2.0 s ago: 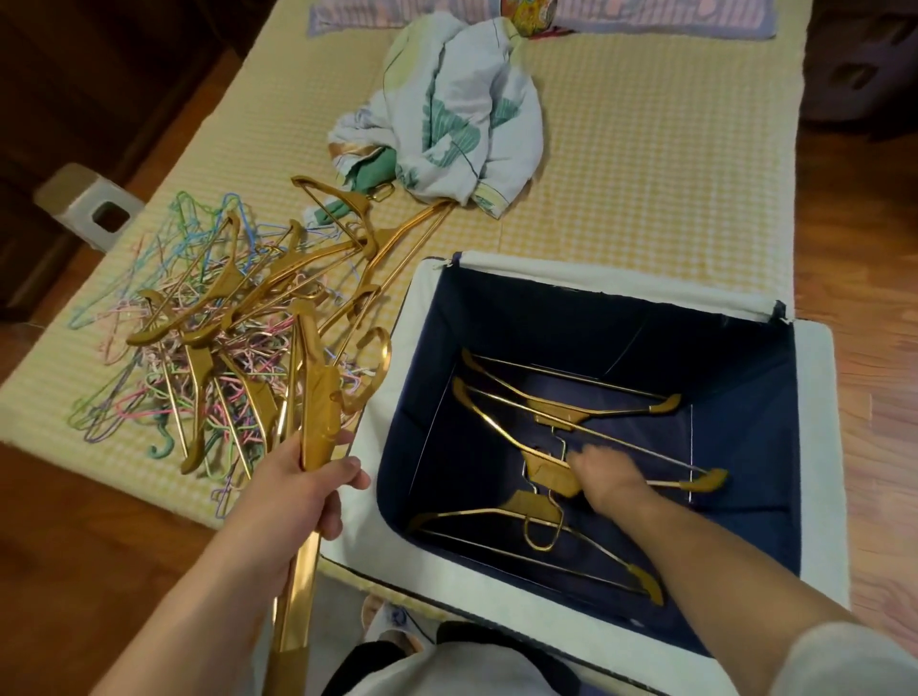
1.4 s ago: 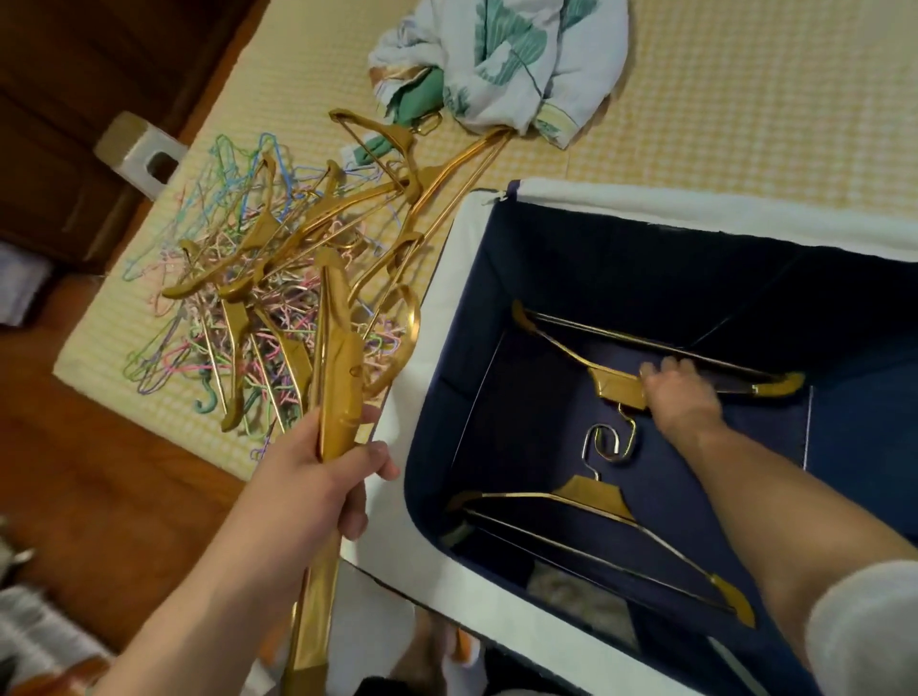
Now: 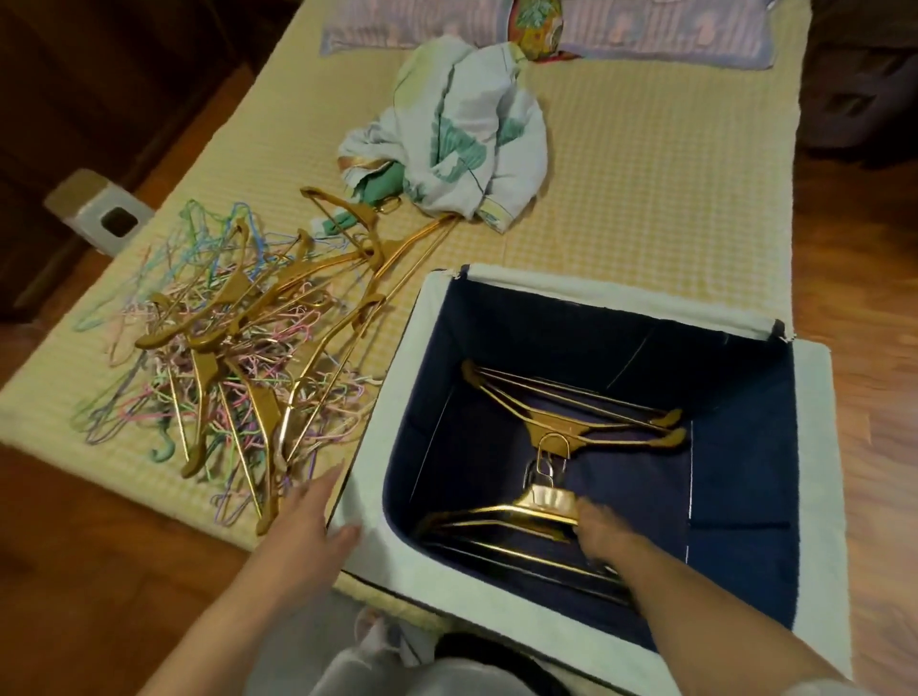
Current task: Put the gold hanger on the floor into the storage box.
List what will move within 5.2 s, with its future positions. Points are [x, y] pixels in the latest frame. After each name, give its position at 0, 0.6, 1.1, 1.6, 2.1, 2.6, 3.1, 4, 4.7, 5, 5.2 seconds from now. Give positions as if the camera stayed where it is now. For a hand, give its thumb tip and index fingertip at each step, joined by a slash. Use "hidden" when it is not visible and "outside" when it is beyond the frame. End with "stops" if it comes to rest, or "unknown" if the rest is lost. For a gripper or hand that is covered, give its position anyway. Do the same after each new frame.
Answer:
gold hanger: [545, 512] [524, 525] hidden hidden hidden hidden hidden hidden hidden hidden hidden
gold hanger: [229, 290] [229, 290] [229, 290] [229, 290] [229, 290] [229, 290] [198, 288] [30, 266] outside outside outside
gold hanger: [297, 274] [297, 274] [297, 274] [297, 274] [297, 274] [297, 274] [297, 274] [297, 274] [297, 274] [281, 271] [240, 279]
left hand: [360, 518]/[342, 454] [337, 521]/[323, 467] [66, 638]/[85, 611] outside outside outside outside outside outside outside outside
right hand: [578, 531]/[576, 507] [556, 535]/[552, 526] [254, 451]/[253, 475] [68, 562]/[69, 588] outside [111, 353]/[98, 357] [131, 309]/[118, 310] outside [214, 331]/[248, 323] [199, 304]/[215, 302] [148, 317]/[164, 313]

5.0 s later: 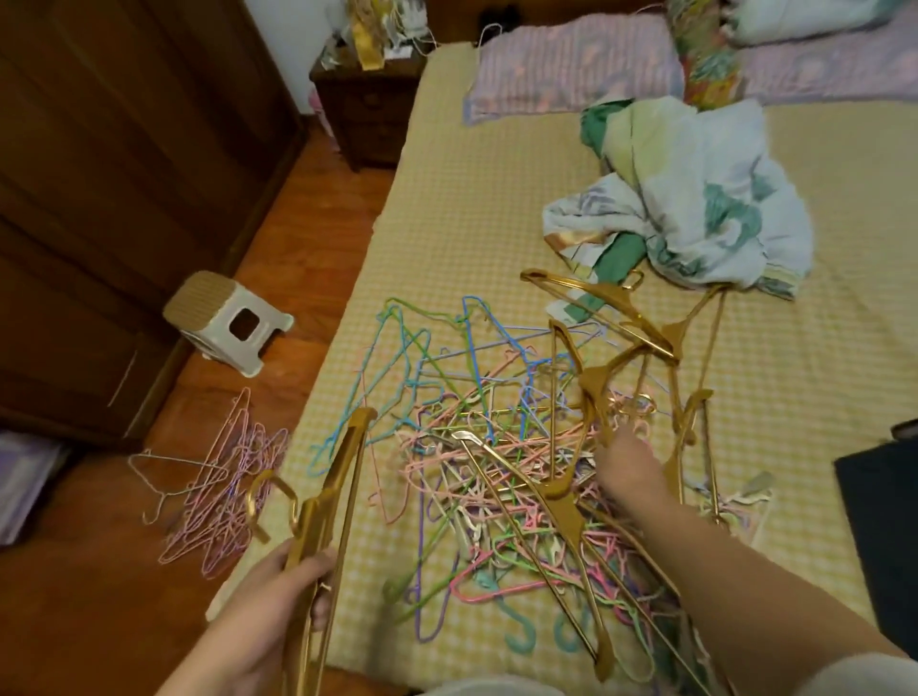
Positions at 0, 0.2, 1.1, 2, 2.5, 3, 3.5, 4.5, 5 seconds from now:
gold hanger: [311, 538] [358, 494] [459, 455] [438, 617] [365, 636] [353, 642] [393, 540] [443, 466] [453, 477]
gold hanger: [595, 383] [584, 405] [482, 449] [461, 617] [379, 639] [368, 644] [408, 542] [460, 468] [474, 482]
gold hanger: [562, 514] [562, 514] [562, 514] [562, 514] [562, 514] [554, 520] [601, 562] [527, 481] [503, 515]
left hand: [341, 560]/[339, 557] [384, 528]/[380, 508] [482, 468]/[469, 431] [491, 647]/[531, 579] [366, 630]/[381, 624] [341, 631]/[360, 628] [379, 526]/[402, 523] [489, 373]/[497, 425] [487, 484]/[512, 432]
right hand: [602, 452]/[610, 445] [602, 490]/[608, 478] [518, 579]/[539, 473] [463, 660]/[439, 595] [622, 623]/[626, 623] [577, 576]/[569, 560] [669, 633]/[641, 591] [597, 484]/[575, 476] [590, 505]/[556, 487]

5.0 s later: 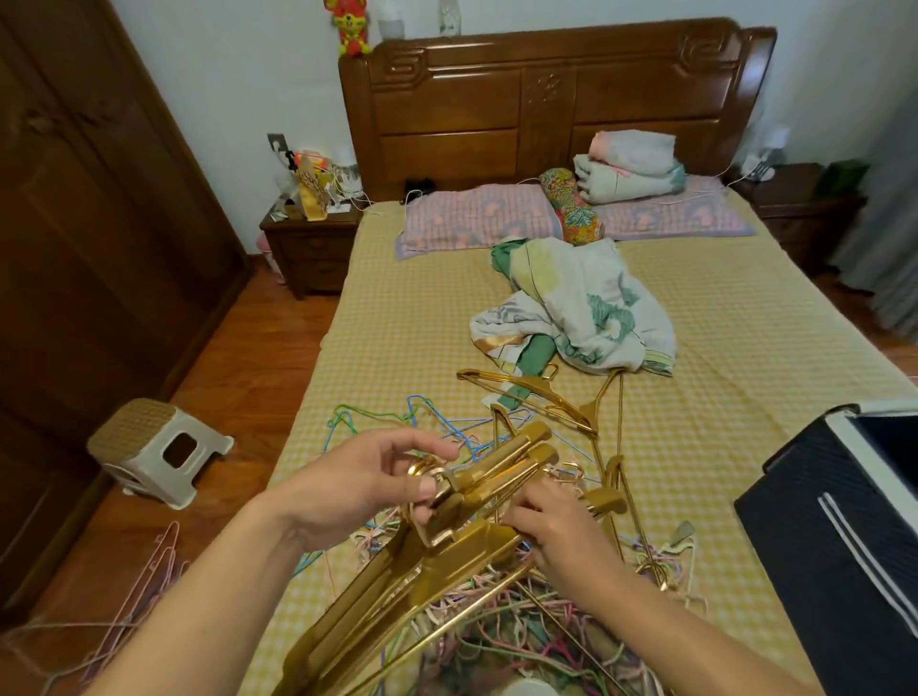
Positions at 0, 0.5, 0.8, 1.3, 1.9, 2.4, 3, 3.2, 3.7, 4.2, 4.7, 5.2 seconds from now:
gold hanger: [416, 528] [407, 599] [422, 660] [409, 647] [335, 642] [408, 632] outside outside outside outside outside outside
gold hanger: [435, 535] [422, 607] [438, 665] [425, 651] [353, 644] [425, 640] outside outside outside outside outside outside
gold hanger: [462, 557] [471, 593] [483, 643] [466, 632] [341, 678] outside outside outside outside outside outside outside
gold hanger: [618, 618] [618, 618] [618, 618] [606, 635] [606, 678] [467, 648] outside outside outside outside outside outside
left hand: [442, 497]/[457, 459] [429, 601]/[448, 579] [410, 651]/[431, 637] [392, 662]/[416, 657] [372, 592]/[392, 568] [468, 590]/[476, 552] outside/[735, 691] outside outside outside outside outside
right hand: [533, 539]/[503, 524] [604, 655]/[590, 612] [660, 651]/[665, 640] [644, 585]/[637, 589] [595, 600]/[595, 632] [498, 547]/[499, 579] [739, 655]/outside outside outside outside outside outside

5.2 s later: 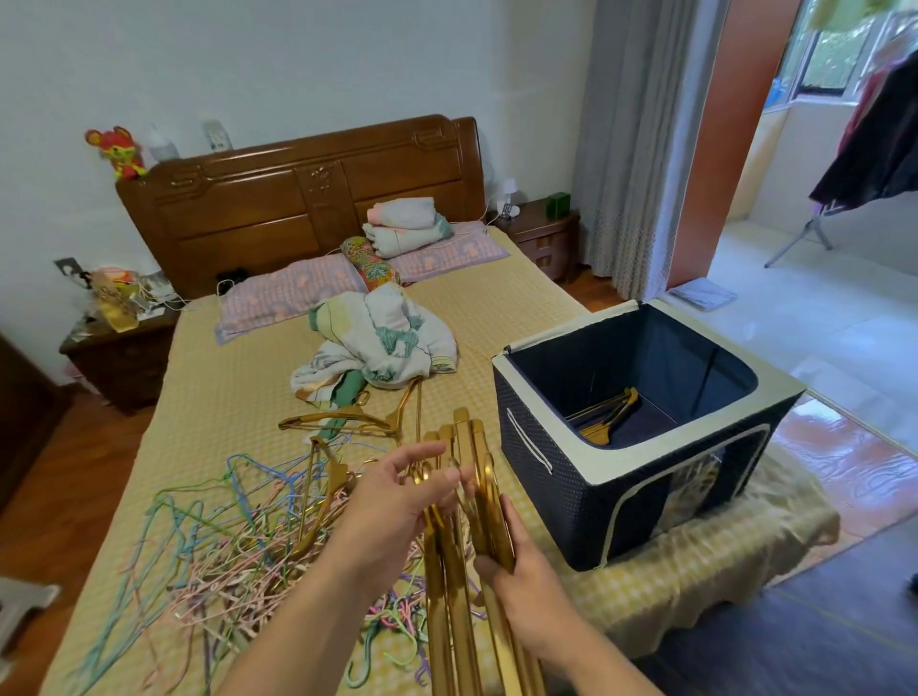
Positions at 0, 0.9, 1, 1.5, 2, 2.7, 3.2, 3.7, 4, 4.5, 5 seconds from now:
gold hanger: [433, 538] [467, 564] [469, 562] [480, 584] [482, 547] [554, 284] [599, 259] [597, 331] [585, 356] [577, 362] [603, 342]
gold hanger: [452, 538] [486, 565] [487, 563] [500, 582] [502, 545] [567, 287] [608, 260] [606, 325] [590, 347] [583, 354] [610, 335]
gold hanger: [482, 531] [509, 547] [509, 548] [514, 557] [510, 536] [581, 349] [653, 329] [619, 399] [605, 423] [590, 426] [595, 422]
gold hanger: [498, 528] [525, 548] [526, 550] [531, 558] [528, 536] [596, 347] [665, 323] [622, 389] [607, 414] [591, 418] [598, 415]
left hand: [460, 474]/[447, 446] [495, 492]/[489, 471] [496, 496]/[498, 474] [493, 490]/[502, 462] [491, 439]/[512, 428] [577, 276]/[591, 262] [558, 275]/[576, 268] [545, 350]/[558, 339] [554, 381]/[564, 369] [555, 383]/[564, 372] [553, 362]/[556, 354]
right hand: [476, 553]/[490, 482] [500, 573]/[517, 495] [501, 577]/[510, 502] [509, 578]/[524, 507] [502, 552]/[505, 481] [566, 376]/[564, 353] [656, 339]/[643, 332] [651, 395]/[624, 395] [626, 411]/[614, 414] [610, 415]/[584, 397] [607, 385]/[586, 369]

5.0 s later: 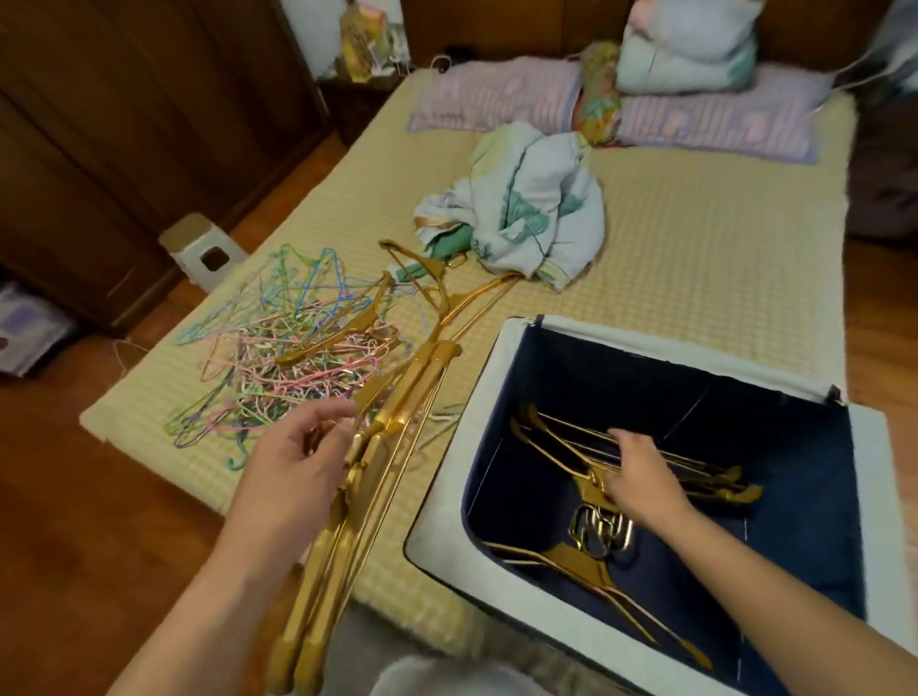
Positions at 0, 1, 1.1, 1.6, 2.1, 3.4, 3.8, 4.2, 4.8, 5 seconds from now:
gold hanger: [356, 466] [656, 447] [636, 456] [581, 554] [586, 537] [555, 561] hidden hidden hidden hidden
gold hanger: [377, 466] [673, 444] [649, 451] [588, 549] [594, 531] [563, 556] hidden hidden hidden hidden
left hand: [348, 417]/[367, 410] [414, 473]/[407, 432] [426, 487]/[418, 445] [426, 521]/[413, 485] [438, 502]/[425, 472] [358, 518]/[363, 500] [128, 552]/[142, 543] [53, 540]/[68, 527] [82, 442]/[93, 444] [119, 416]/[130, 418]
right hand: [603, 469]/[607, 426] [696, 486]/[705, 466] [670, 486]/[676, 469] [618, 591]/[617, 581] [624, 549]/[619, 550] [558, 442]/[547, 438] [259, 459]/[248, 465] [224, 458]/[219, 473] [326, 457]/[376, 449] [342, 467]/[360, 468]

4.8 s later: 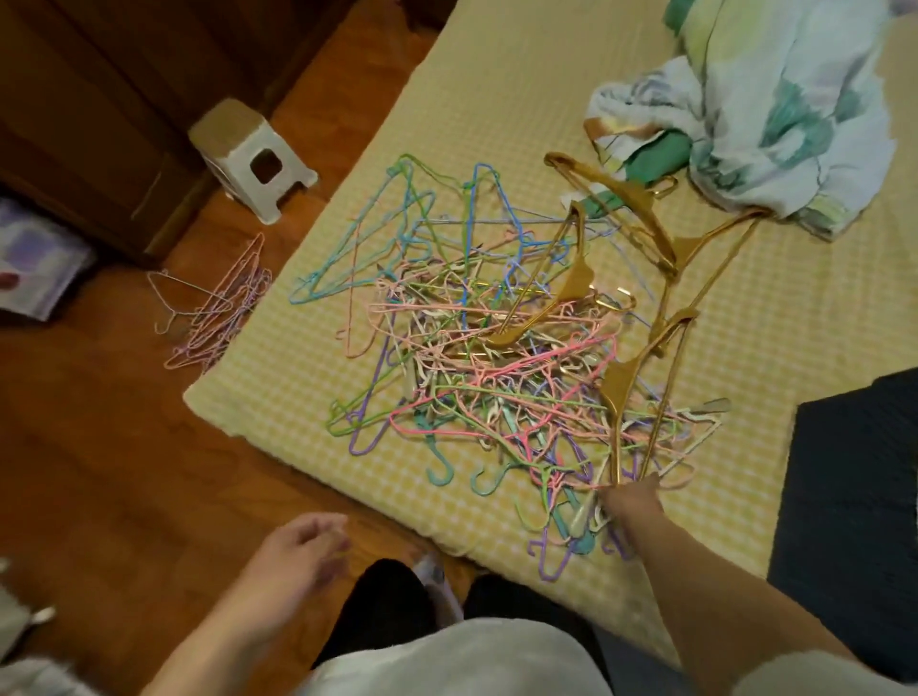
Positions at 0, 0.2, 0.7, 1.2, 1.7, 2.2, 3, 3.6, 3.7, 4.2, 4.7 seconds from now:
gold hanger: [622, 383] [624, 386] [622, 276] [499, 262] [400, 275] [276, 280] [472, 144] [448, 166] [456, 187] [400, 270] [445, 250]
gold hanger: [572, 281] [572, 281] [572, 281] [572, 281] [572, 281] [572, 280] [538, 144] [492, 166] [477, 188] [422, 282] [466, 242]
left hand: [349, 531]/[361, 530] [382, 480]/[392, 479] [509, 240]/[523, 241] [414, 212]/[445, 213] [339, 214]/[354, 249] [253, 244]/[264, 280] outside outside outside [409, 155]/[419, 163] [465, 173]/[471, 198]
right hand: [601, 489]/[661, 476] [615, 499]/[628, 495] [585, 462]/[606, 430] [479, 430]/[496, 390] [468, 394]/[466, 400] [497, 328]/[495, 327] [505, 267]/[533, 260] [467, 306]/[495, 291] [448, 327]/[477, 304] [594, 341]/[594, 333] [662, 280]/[665, 278]

